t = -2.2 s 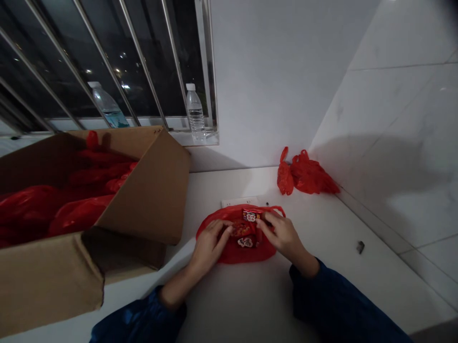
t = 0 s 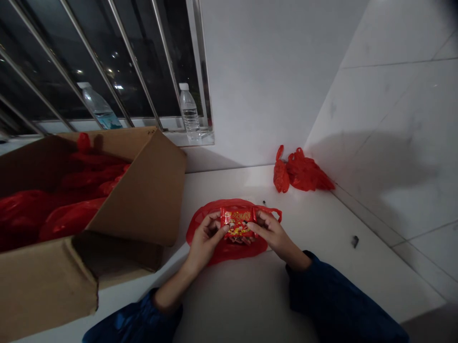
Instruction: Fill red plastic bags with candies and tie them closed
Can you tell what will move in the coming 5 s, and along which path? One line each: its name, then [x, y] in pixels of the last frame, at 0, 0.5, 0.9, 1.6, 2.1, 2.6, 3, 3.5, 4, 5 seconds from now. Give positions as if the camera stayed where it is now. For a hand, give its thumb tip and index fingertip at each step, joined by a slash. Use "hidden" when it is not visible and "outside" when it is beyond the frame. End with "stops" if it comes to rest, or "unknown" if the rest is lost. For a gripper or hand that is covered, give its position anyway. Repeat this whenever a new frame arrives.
left hand: [229, 226]/[223, 216] [225, 222]/[223, 216] [225, 222]/[223, 215] [224, 222]/[222, 216] [223, 222]/[221, 217] [216, 228]/[220, 233] [218, 223]/[214, 213] [239, 246]/[238, 249] [232, 244]/[232, 237] [205, 255]/[204, 240]
right hand: [249, 224]/[246, 220] [254, 217]/[252, 228] [253, 218]/[256, 232] [252, 218]/[255, 234] [252, 220]/[254, 232] [252, 230]/[244, 217] [249, 226]/[245, 217] [260, 237]/[250, 231] [257, 219]/[255, 219] [274, 213]/[275, 207]

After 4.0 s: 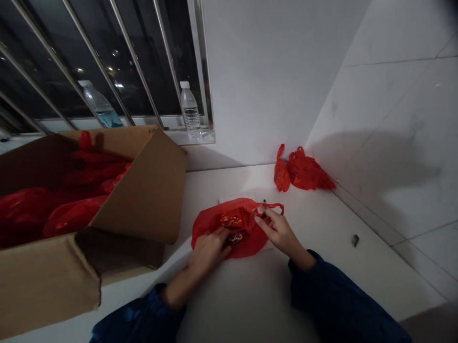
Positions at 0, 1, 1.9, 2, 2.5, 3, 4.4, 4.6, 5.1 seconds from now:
red plastic bag with snack packets: [233, 228] [233, 232] [243, 213] [239, 216] [237, 233] [252, 230] [242, 233] [238, 235] [242, 240]
left hand: [233, 243]/[232, 235] [206, 253]/[205, 238] [166, 169]/[161, 159] [160, 166]/[153, 156] [197, 190]/[192, 175] [248, 212]/[236, 174] [232, 187]/[238, 207] [241, 190]/[240, 210] [248, 207]/[239, 212]
right hand: [258, 218]/[256, 217] [275, 211]/[275, 206] [307, 152]/[299, 158] [309, 153]/[303, 156] [255, 191]/[259, 168] [248, 185]/[240, 187] [239, 203]/[242, 193] [241, 193]/[243, 206] [245, 193]/[247, 202]

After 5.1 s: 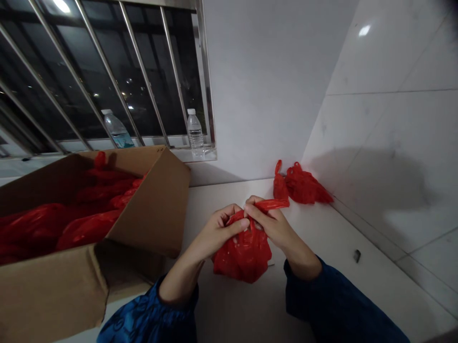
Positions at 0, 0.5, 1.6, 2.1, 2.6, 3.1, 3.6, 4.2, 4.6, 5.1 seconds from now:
red plastic bag with snack packets: [243, 250] [241, 242] [219, 246] [237, 233] [228, 246] [230, 267] [247, 231] [240, 238] [238, 240] [237, 240]
left hand: [248, 220]/[241, 225] [243, 213]/[243, 207] [204, 197]/[207, 188] [189, 191]/[189, 186] [212, 197]/[213, 190] [236, 222]/[239, 197] [252, 239]/[249, 207] [237, 240]/[239, 213] [240, 243]/[241, 223] [237, 242]/[238, 222]
right hand: [245, 206]/[247, 215] [245, 214]/[240, 211] [249, 226]/[248, 226] [267, 226]/[274, 232] [249, 239]/[259, 240] [236, 230]/[245, 227] [247, 205]/[252, 200] [236, 257]/[239, 207] [235, 260]/[240, 219] [237, 257]/[239, 221]

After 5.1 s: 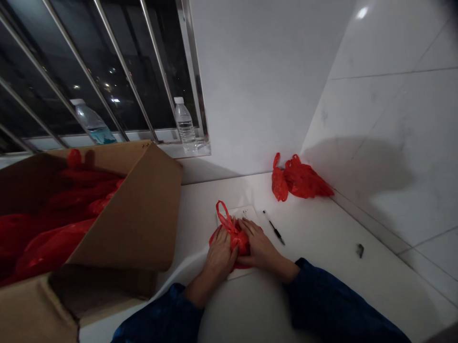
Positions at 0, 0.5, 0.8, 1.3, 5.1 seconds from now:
red plastic bag with candies: [280, 183] [280, 183] [280, 183] [280, 183] [269, 184]
left hand: [236, 244]/[236, 222] [237, 244]/[236, 222] [237, 244]/[237, 222] [237, 244]/[236, 223] [184, 314]/[200, 303]
right hand: [236, 260]/[237, 221] [237, 261]/[236, 222] [237, 261]/[236, 222] [237, 261]/[236, 222] [272, 182]/[268, 181]

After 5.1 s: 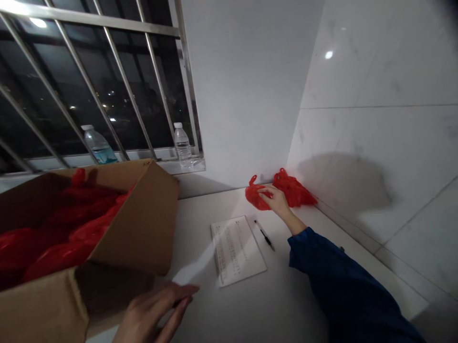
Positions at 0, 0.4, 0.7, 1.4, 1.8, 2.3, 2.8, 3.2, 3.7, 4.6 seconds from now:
red plastic bag with candies: [258, 196] [231, 255] [232, 253] [232, 251] [237, 252] [239, 248] [238, 255] [244, 265] [242, 260] [237, 263]
left hand: [183, 309]/[198, 298] [221, 246]/[226, 240] [229, 254]/[230, 245] [215, 240]/[216, 245] [222, 243]/[221, 230] [207, 238]/[208, 241] [229, 261]/[235, 262] [232, 282]/[226, 297] [250, 277]/[243, 270] [234, 269]/[233, 251]
right hand: [261, 194]/[258, 193] [252, 244]/[245, 243] [239, 254]/[239, 240] [252, 239]/[250, 242] [251, 248]/[252, 237] [266, 233]/[268, 237] [247, 258]/[241, 253] [257, 279]/[254, 255] [248, 255]/[245, 247] [240, 257]/[238, 254]

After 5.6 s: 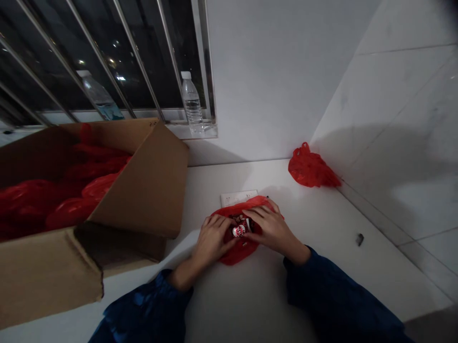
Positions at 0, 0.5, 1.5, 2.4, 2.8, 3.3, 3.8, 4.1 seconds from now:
red candy with white edges: [242, 228] [242, 221] [244, 223] [244, 226] [247, 229] [241, 217] [241, 222] [243, 224]
left hand: [239, 238]/[237, 226] [239, 227]/[233, 223] [230, 224]/[232, 223] [240, 231]/[240, 227] [239, 227]/[234, 232] [232, 216]/[227, 223] [238, 225]/[238, 218] [233, 219]/[230, 226]
right hand: [244, 235]/[242, 212] [247, 223]/[248, 223] [256, 221]/[243, 211] [249, 219]/[246, 218] [252, 214]/[259, 226] [249, 217]/[247, 216] [243, 233]/[241, 213] [251, 218]/[247, 218]

